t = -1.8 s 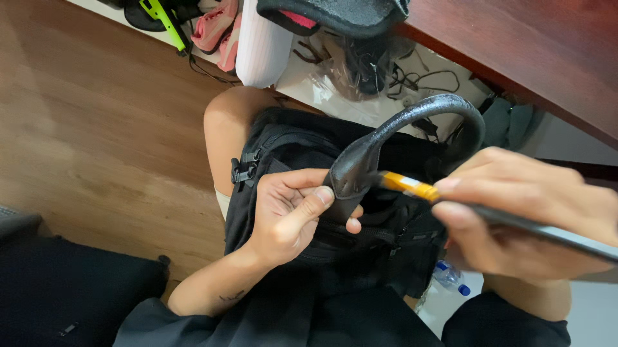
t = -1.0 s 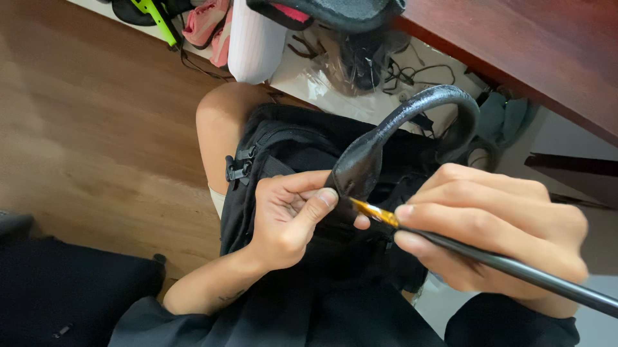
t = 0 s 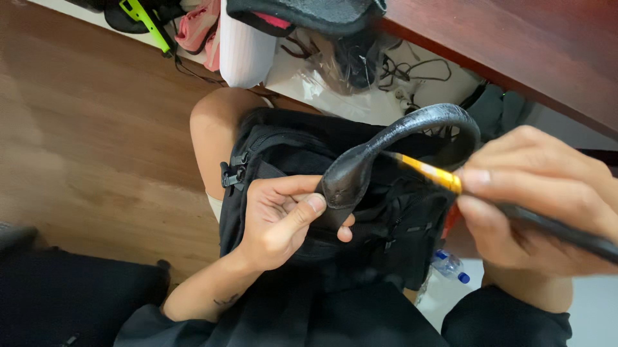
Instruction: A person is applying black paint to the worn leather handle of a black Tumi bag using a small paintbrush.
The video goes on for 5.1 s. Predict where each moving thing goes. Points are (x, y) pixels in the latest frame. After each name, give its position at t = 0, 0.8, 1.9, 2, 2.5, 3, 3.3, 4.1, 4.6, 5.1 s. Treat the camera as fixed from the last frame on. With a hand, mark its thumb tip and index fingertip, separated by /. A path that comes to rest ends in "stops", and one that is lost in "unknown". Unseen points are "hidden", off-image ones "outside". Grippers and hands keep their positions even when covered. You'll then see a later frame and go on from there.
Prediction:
small paintbrush with yellow ferrule and black handle: (507, 209) (486, 257) (430, 248) (417, 228) (459, 246) (443, 208) (454, 215) (531, 215) (482, 247) (494, 182)
black Tumi bag with leather handle: (333, 200) (344, 201) (328, 198) (327, 199) (316, 199) (308, 199) (307, 200) (331, 200) (347, 199) (334, 197)
left hand: (321, 202)/(343, 188) (326, 199)/(345, 187) (332, 203)/(353, 189) (335, 203)/(357, 192) (339, 206)/(360, 190) (339, 208)/(361, 189) (339, 208)/(362, 190) (336, 208)/(355, 192) (344, 207)/(359, 187) (345, 206)/(364, 189)
right hand: (454, 206)/(462, 182) (426, 246)/(429, 219) (411, 254)/(417, 229) (407, 245)/(415, 217) (407, 240)/(414, 225) (392, 207)/(398, 179) (400, 213)/(404, 188) (486, 217)/(483, 197) (420, 227)/(412, 214) (441, 180)/(429, 175)

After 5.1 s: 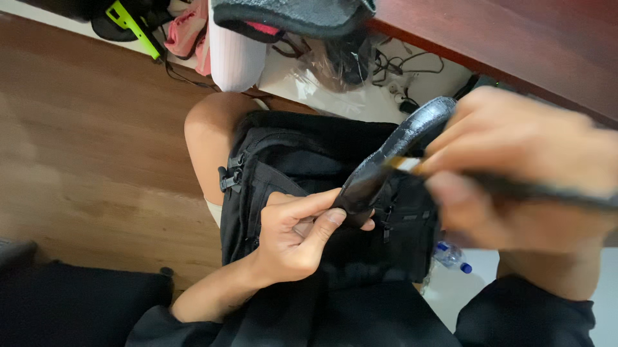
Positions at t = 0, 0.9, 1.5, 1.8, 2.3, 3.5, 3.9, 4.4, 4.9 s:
small paintbrush with yellow ferrule and black handle: (488, 181) (536, 167) (467, 200) (511, 180) (453, 208) (489, 185) (531, 159) (560, 114) (568, 72)
black Tumi bag with leather handle: (330, 200) (322, 201) (317, 199) (312, 200) (312, 200) (318, 199) (326, 201) (345, 201) (353, 204)
left hand: (342, 210)/(360, 191) (346, 220)/(362, 201) (349, 220)/(359, 201) stops
right hand: (435, 182)/(424, 176) (487, 166)/(484, 175) (418, 195)/(421, 188) (446, 172)/(444, 178) (397, 200)/(404, 205) (434, 179)/(439, 175) (481, 148)/(481, 147) (494, 111)/(501, 116) (509, 79)/(514, 91)

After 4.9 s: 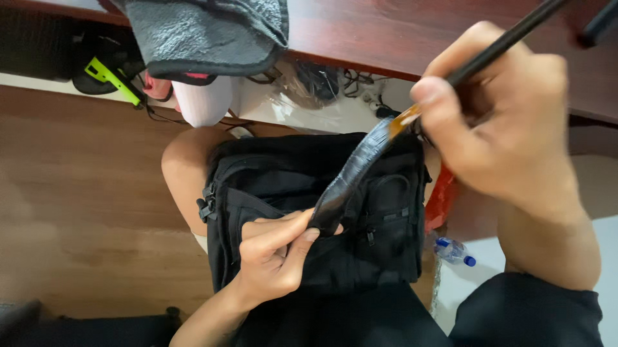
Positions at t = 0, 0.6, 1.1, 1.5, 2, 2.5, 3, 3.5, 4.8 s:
small paintbrush with yellow ferrule and black handle: (468, 69) (527, 175) (511, 183) (504, 187) (480, 227) (549, 161) (557, 122) (557, 132) (413, 203)
black Tumi bag with leather handle: (317, 214) (313, 209) (312, 211) (312, 212) (311, 213) (309, 213) (314, 211) (334, 207) (326, 208)
left hand: (316, 228)/(326, 210) (323, 233)/(338, 222) (321, 231)/(338, 224) (322, 231)/(339, 223) (320, 233)/(338, 223) (320, 231)/(336, 223) (321, 232)/(335, 222) (310, 221)/(319, 207) (290, 204)/(298, 181)
right hand: (422, 82)/(431, 91) (484, 159)/(478, 167) (466, 171)/(467, 193) (459, 176)/(454, 192) (434, 214)/(432, 206) (508, 156)/(505, 166) (530, 107)/(530, 121) (571, 127)/(555, 128) (356, 204)/(351, 194)

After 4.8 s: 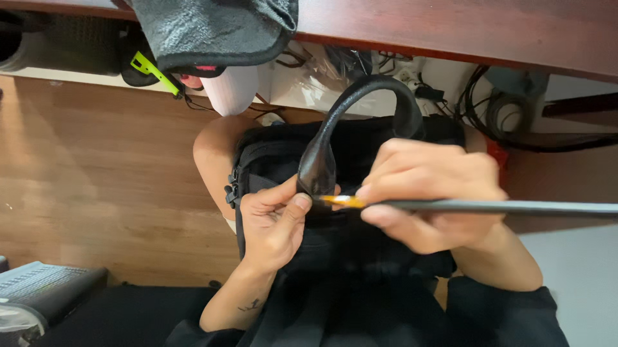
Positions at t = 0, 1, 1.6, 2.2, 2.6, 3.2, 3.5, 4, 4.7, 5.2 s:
small paintbrush with yellow ferrule and black handle: (435, 205) (461, 159) (490, 164) hidden hidden (430, 190) (454, 164) (459, 183) (473, 225) (567, 181)
black Tumi bag with leather handle: (346, 202) (344, 201) (351, 202) (343, 205) (341, 200) (359, 195) (354, 199) (353, 196) (359, 187) (370, 180)
left hand: (307, 198)/(317, 174) (297, 195)/(314, 176) (299, 190)/(315, 173) (304, 183)/(312, 159) (295, 185)/(310, 165) (290, 195)/(303, 179) (292, 196)/(308, 181) (298, 203)/(315, 190) (304, 214)/(320, 204) (331, 232)/(341, 237)
right hand: (368, 206)/(365, 193) (399, 143)/(410, 125) (458, 153)/(424, 140) unknown

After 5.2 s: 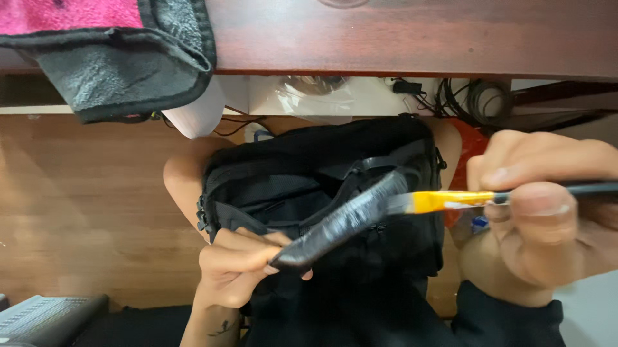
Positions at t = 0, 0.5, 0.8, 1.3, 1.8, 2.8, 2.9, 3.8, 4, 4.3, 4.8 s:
small paintbrush with yellow ferrule and black handle: (507, 198) (515, 225) (542, 214) (489, 277) (531, 219) (547, 182) (558, 182) (463, 243) (456, 237) (460, 239) (443, 232)
black Tumi bag with leather handle: (323, 204) (326, 199) (335, 197) (325, 199) (319, 201) (339, 201) (344, 201) (349, 226) (348, 230) (348, 225) (349, 216)
left hand: (284, 265)/(299, 265) (282, 274)/(277, 272) (287, 273)/(292, 273) (287, 275)/(298, 267) (286, 268)/(297, 262) (291, 267)/(302, 267) (285, 267)/(292, 258) (246, 310)/(265, 316) (253, 283)/(270, 287) (338, 227)/(343, 238) (383, 218)/(435, 190)
right hand: (529, 189)/(501, 184) (502, 209)/(484, 217) (502, 197)/(487, 199) (457, 285)/(438, 250) (527, 218)/(500, 209) (518, 181)/(499, 172) (547, 179)/(523, 171) (392, 230)/(442, 237) (406, 232)/(437, 230) (407, 231)/(439, 227) (397, 226)/(423, 231)

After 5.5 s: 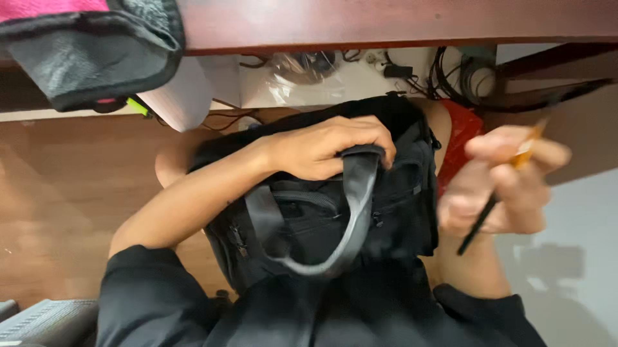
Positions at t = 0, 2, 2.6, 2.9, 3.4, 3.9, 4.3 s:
small paintbrush with yellow ferrule and black handle: (504, 183) (511, 198) (409, 242) (405, 262) (376, 264) (367, 270) (409, 213)
black Tumi bag with leather handle: (319, 191) (295, 186) (301, 195) (300, 198) stops
left hand: (374, 155)/(386, 167) (356, 185)/(357, 183) (358, 192)/(366, 188) (359, 194)/(365, 188) (346, 187)/(367, 185) (342, 179)/(365, 184) (354, 183)/(358, 189)
right hand: (468, 200)/(494, 174) (483, 208)/(493, 189) (379, 243)/(371, 232) (392, 271)/(377, 260) (356, 274)/(339, 261) (344, 271)/(339, 263) (386, 226)/(372, 209)

